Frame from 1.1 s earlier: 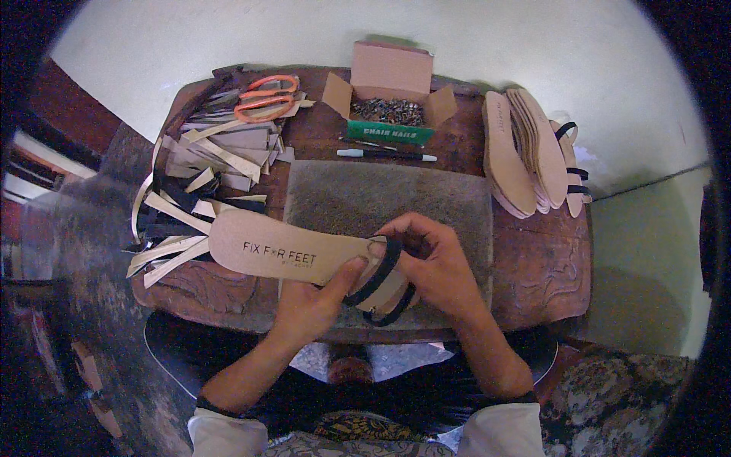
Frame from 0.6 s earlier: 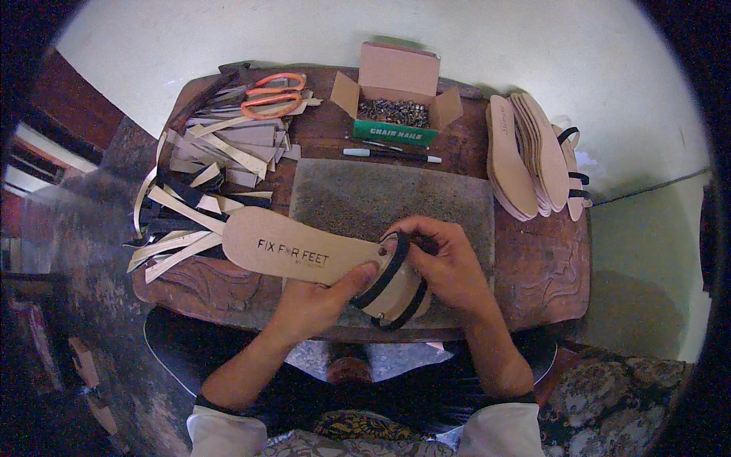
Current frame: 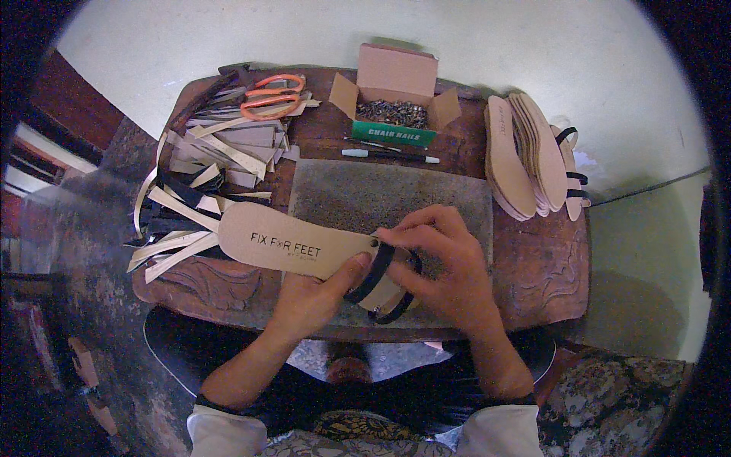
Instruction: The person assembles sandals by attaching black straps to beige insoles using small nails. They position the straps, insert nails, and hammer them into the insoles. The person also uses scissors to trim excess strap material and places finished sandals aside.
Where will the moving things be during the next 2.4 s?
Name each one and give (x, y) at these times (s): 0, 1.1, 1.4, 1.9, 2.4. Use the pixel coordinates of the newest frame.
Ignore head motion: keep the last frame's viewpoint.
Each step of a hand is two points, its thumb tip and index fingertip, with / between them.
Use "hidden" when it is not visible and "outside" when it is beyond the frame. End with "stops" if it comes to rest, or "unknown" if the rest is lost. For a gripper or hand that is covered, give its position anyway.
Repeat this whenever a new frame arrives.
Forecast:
beige sandal with two black straps: (319, 254) (312, 248) (322, 246) (354, 237) (391, 243)
left hand: (361, 258)/(359, 245) (352, 247)/(351, 236) (356, 251)/(355, 237) (282, 200)/(292, 191) (327, 245)/(320, 229)
right hand: (396, 267)/(389, 233) (366, 300)/(375, 243) (400, 260)/(399, 246) (433, 230)/(427, 222) (465, 220)/(460, 210)

